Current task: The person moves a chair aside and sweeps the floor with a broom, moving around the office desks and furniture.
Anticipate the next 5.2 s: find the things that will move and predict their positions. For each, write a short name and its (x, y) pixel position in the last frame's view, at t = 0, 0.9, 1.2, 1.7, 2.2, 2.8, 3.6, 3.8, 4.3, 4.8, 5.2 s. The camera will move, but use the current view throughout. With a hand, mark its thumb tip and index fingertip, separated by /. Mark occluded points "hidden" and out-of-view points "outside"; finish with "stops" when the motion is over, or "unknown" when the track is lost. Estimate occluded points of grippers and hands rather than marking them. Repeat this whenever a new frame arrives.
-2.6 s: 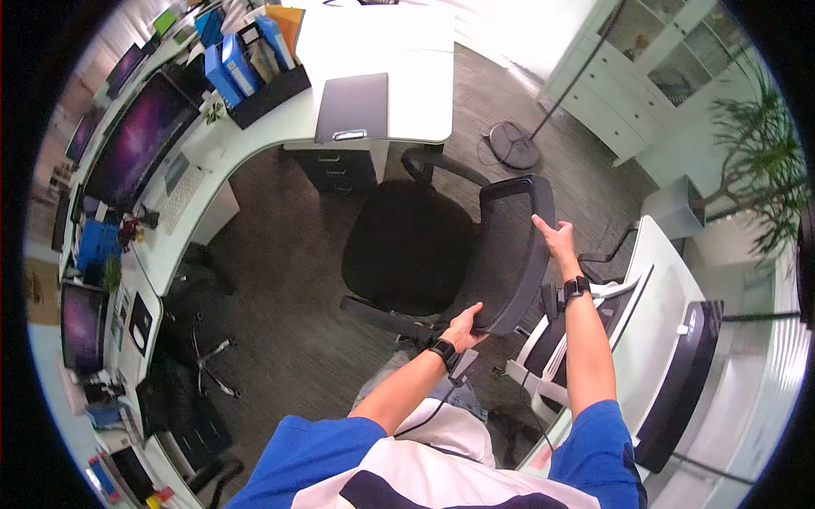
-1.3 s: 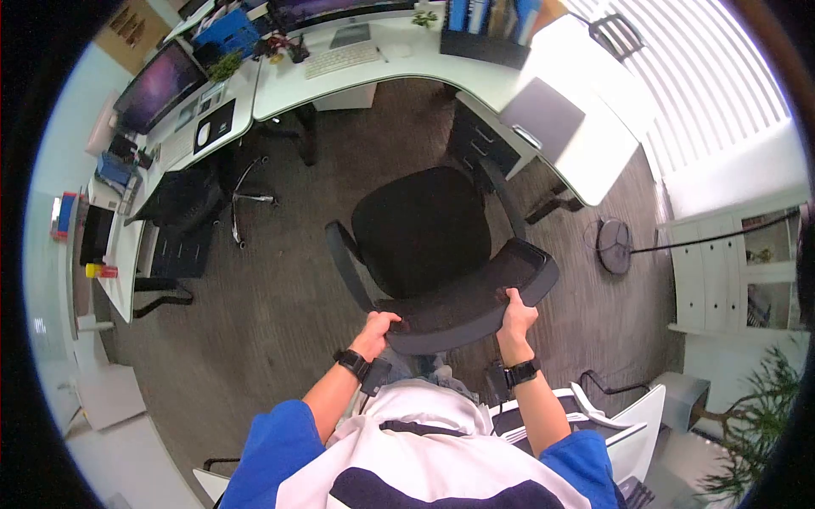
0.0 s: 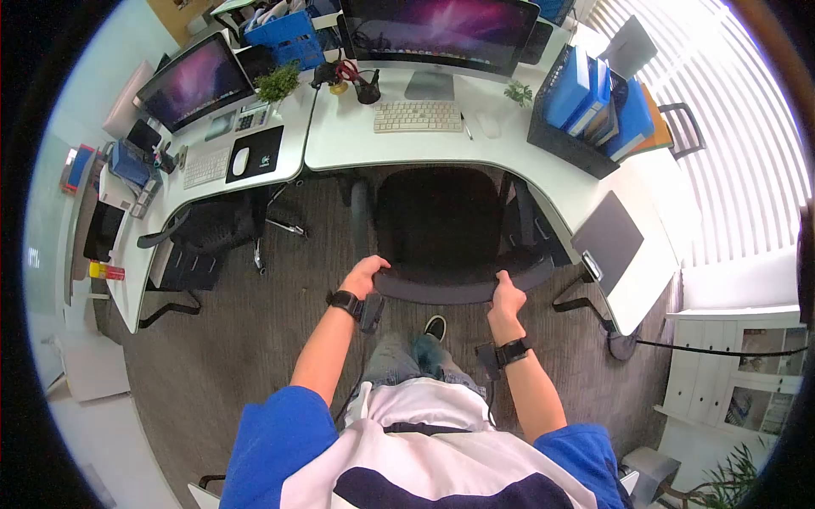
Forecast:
black office chair: (446, 235) (438, 204) (443, 197) (436, 194) (429, 197) (425, 185) stops
black office chair: (219, 225) (219, 225) (219, 225) (219, 225) (219, 225) (219, 225) (205, 230) (210, 226) (231, 231) (252, 241) (254, 262)
left hand: (388, 261)/(390, 264) (376, 180)/(373, 181) (371, 163)/(370, 165) (368, 163)/(370, 162) (344, 190)/(354, 199) (205, 309)/(211, 309) (145, 246)/(148, 247) (150, 248)/(153, 249) (167, 255)/(167, 257) (181, 270)/(183, 272) (186, 307)/(186, 309)
right hand: (499, 275)/(497, 284) (480, 184)/(479, 194) (477, 172)/(475, 185) (469, 159)/(465, 173) (468, 158)/(463, 168) (364, 200)/(350, 214) (177, 220)/(179, 223) (184, 216)/(186, 219) (205, 215)/(206, 221) (233, 242)/(236, 248) (242, 284)/(248, 291)

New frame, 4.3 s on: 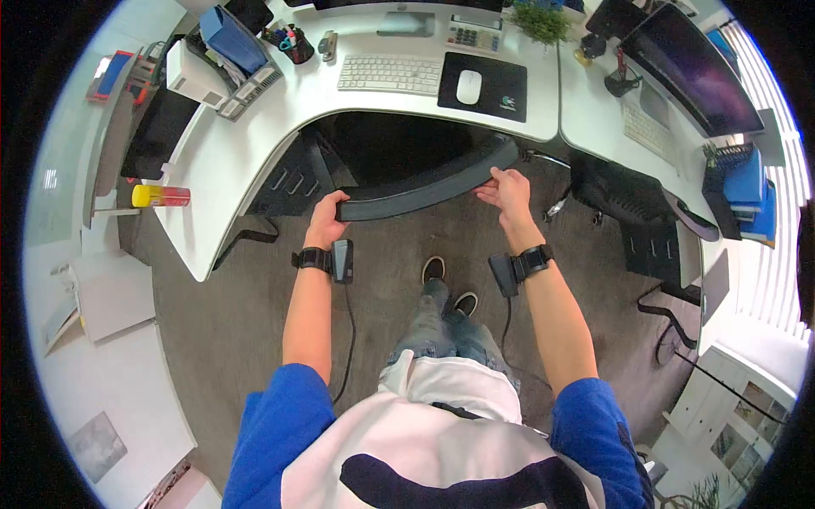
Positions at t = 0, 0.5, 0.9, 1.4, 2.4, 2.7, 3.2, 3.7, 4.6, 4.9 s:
black office chair: (410, 165) (448, 187) (452, 214) (463, 233) (549, 293) (566, 304) (572, 310) (590, 326) (607, 321) (607, 321)
purple broom with red handle: hidden hidden hidden hidden (540, 463) (540, 463) (540, 463) (540, 463) (540, 463) (529, 491)
left hand: (345, 194)/(344, 197) (399, 232)/(398, 233) (410, 293)/(409, 295) (448, 336)/(448, 338) (576, 392)/(577, 398) (587, 413)/(578, 415) (506, 365)/(504, 367) (521, 363)/(518, 364) (537, 364)/(531, 361) (540, 371)/(532, 367)
right hand: (496, 169)/(494, 178) (555, 231)/(549, 238) (559, 289)/(555, 295) (535, 324)/(534, 331) (634, 374)/(634, 382) (653, 377)/(654, 381) (646, 395)/(646, 400) (659, 402)/(657, 408) (509, 486)/(515, 491) outside

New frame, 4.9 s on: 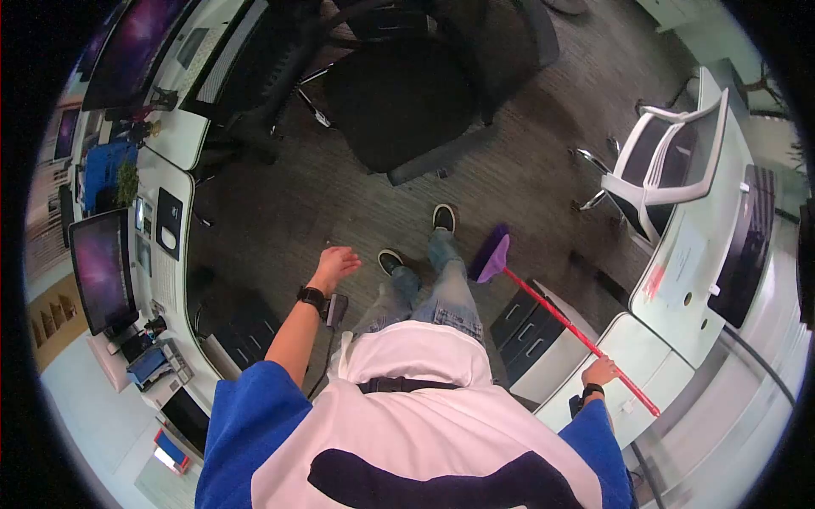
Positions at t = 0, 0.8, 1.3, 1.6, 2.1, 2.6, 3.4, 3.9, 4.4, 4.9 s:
purple broom with red handle: (560, 318) (528, 385) (445, 376) (424, 414) (441, 414) (437, 414) (326, 399) (257, 408) (226, 429) (247, 371)
left hand: (349, 248)/(351, 249) (385, 294)/(387, 291) (447, 410)/(448, 410) (436, 428)/(453, 434) (455, 444)/(457, 444) (459, 443)/(458, 443) (356, 426)/(358, 430) (269, 427)/(272, 431) (254, 451)/(258, 456) (256, 396)/(258, 400)
right hand: (600, 366)/(608, 361) (581, 367)/(596, 366) (494, 351)/(491, 353) (443, 369)/(442, 372) (457, 371)/(454, 370) (442, 372)/(449, 369) (362, 337)/(365, 339) (296, 371)/(301, 375) (273, 388)/(279, 392) (283, 326)/(287, 324)

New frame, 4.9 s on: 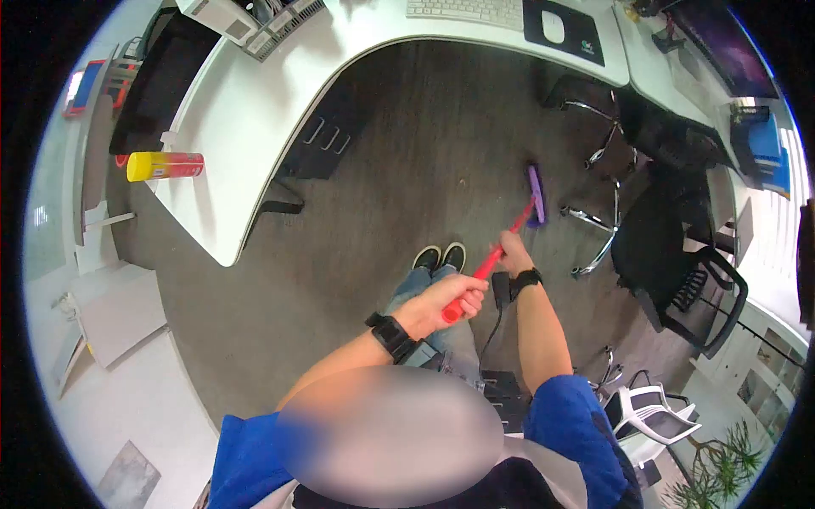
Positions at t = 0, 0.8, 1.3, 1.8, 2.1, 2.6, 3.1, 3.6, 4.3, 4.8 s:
purple broom with red handle: (503, 244) (459, 258) (469, 186) (395, 264) (399, 312) (376, 317) (407, 263) (428, 347) (426, 236) (435, 337)
left hand: (487, 287)/(478, 292) (421, 364)/(431, 352) (470, 225)/(460, 236) (395, 342)/(388, 356) (361, 336)/(360, 355) (400, 288)/(398, 291) (417, 252)/(414, 256) (427, 355)/(423, 355) (429, 230)/(425, 240) (433, 348)/(425, 354)
right hand: (501, 233)/(498, 236) (450, 251)/(450, 258) (466, 185)/(468, 192) (397, 271)/(401, 274) (393, 313)/(394, 318) (356, 403)/(354, 397) (403, 347)/(398, 344) (401, 447)/(409, 428) (417, 311)/(419, 296) (406, 442)/(414, 419)

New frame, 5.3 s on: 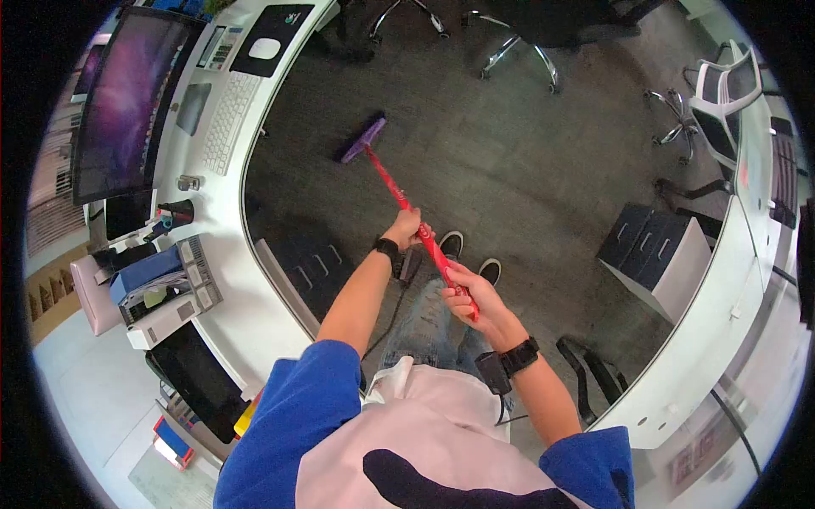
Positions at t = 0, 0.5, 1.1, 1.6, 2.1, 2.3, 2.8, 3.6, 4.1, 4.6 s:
purple broom with red handle: (413, 219) (495, 294) (443, 197) (524, 308) (504, 233) (486, 224) (527, 341) (590, 235) (574, 250) (526, 313)
left hand: (418, 208)/(422, 218) (513, 299)/(508, 303) (449, 188)/(447, 194) (533, 324)/(520, 318) (507, 238)/(500, 240) (485, 220)/(485, 228) (529, 353)/(525, 356) (587, 242)/(588, 250) (584, 310)/(589, 309) (529, 389)/(531, 384)
right hand: (453, 270)/(445, 262) (549, 388)/(539, 369) (480, 257)/(473, 243) (557, 402)/(549, 385) (539, 326)/(530, 307) (513, 293)/(505, 278) (543, 433)/(539, 420) (577, 303)/(578, 282) (558, 241)/(559, 248) (516, 300)/(515, 300)

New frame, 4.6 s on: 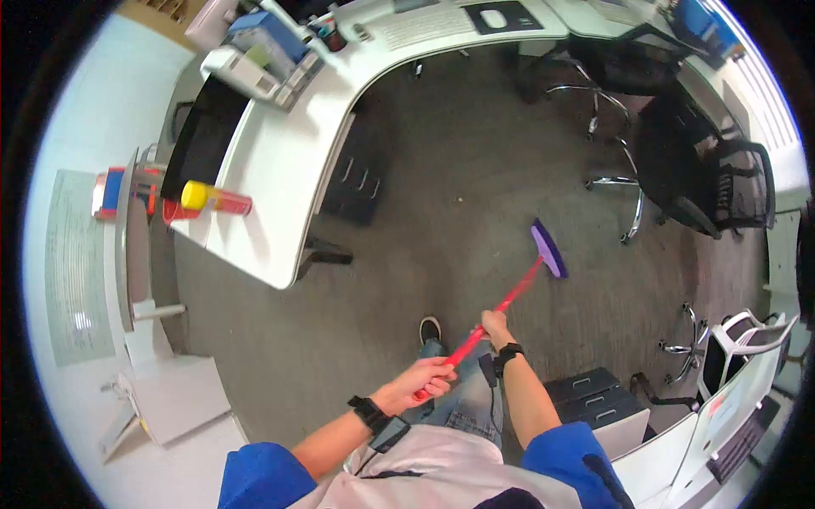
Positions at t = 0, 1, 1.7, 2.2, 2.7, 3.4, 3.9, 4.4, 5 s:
purple broom with red handle: (493, 318) (489, 340) (367, 370) (370, 341) (422, 255) (311, 358) (411, 305) (366, 352) (261, 408)
left hand: (450, 368)/(454, 366) (461, 364)/(463, 359) (324, 415)/(324, 415) (330, 394)/(335, 391) (391, 304)/(394, 303) (266, 417)/(273, 414) (375, 353)/(381, 344) (324, 390)/(326, 389) (235, 453)/(239, 448)
right hand: (485, 314)/(483, 317) (491, 329)/(491, 336) (366, 369)/(368, 374) (383, 330)/(385, 340) (434, 249)/(437, 252) (332, 355)/(344, 368) (430, 287)/(434, 300) (386, 359)/(389, 353) (276, 399)/(277, 404)

